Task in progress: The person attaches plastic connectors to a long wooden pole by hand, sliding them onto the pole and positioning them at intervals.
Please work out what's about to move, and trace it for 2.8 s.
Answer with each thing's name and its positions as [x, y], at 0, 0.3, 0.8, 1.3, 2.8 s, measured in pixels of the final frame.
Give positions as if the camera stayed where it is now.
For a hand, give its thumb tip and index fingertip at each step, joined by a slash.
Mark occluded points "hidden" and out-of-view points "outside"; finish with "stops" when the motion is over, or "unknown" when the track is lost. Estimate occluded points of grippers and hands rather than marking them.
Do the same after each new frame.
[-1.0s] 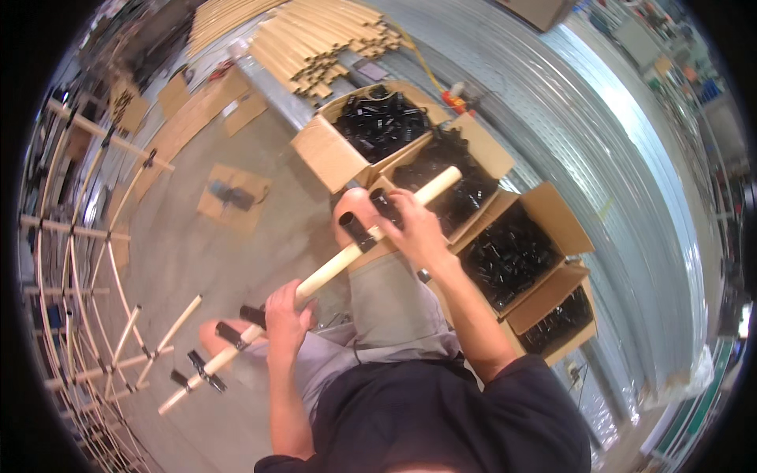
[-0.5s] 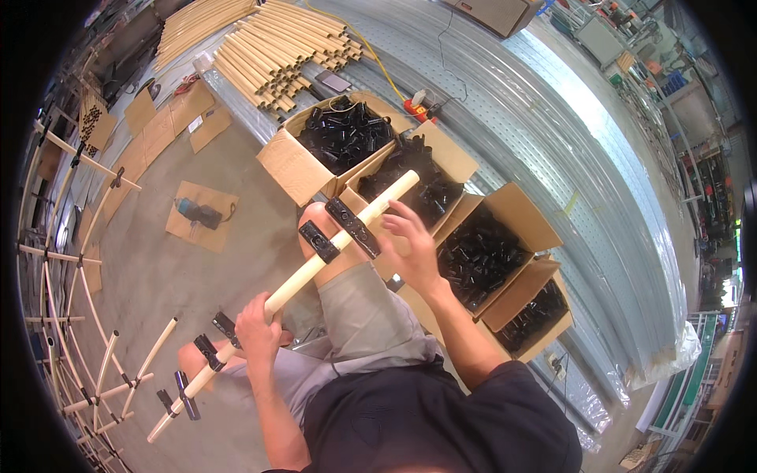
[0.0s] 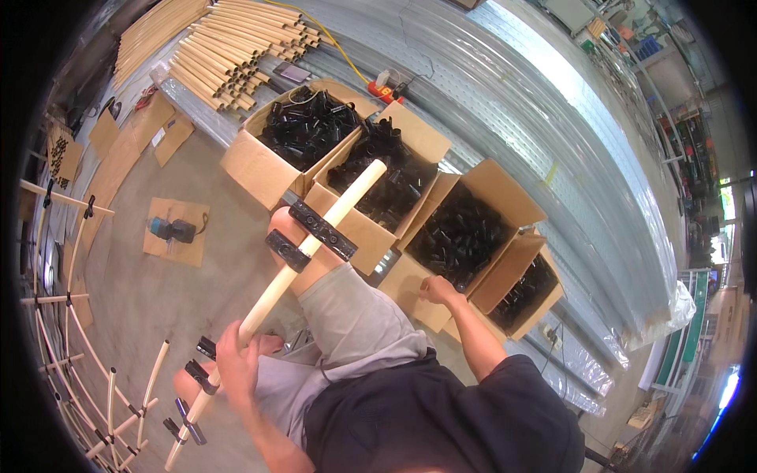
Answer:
long wooden pole with black connectors: [271, 294] [268, 306] [256, 333] [280, 316] [208, 387]
black plastic connector: hidden hidden hidden [359, 84] [230, 361]
left hand: [255, 339]/[240, 324] [260, 339]/[244, 324] [284, 354]/[253, 324] [272, 358]/[246, 331] [248, 373]/[218, 344]
right hand: [420, 292]/[423, 288] [413, 226]/[414, 228] [298, 131]/[301, 132] [362, 94]/[363, 92] [252, 356]/[229, 347]

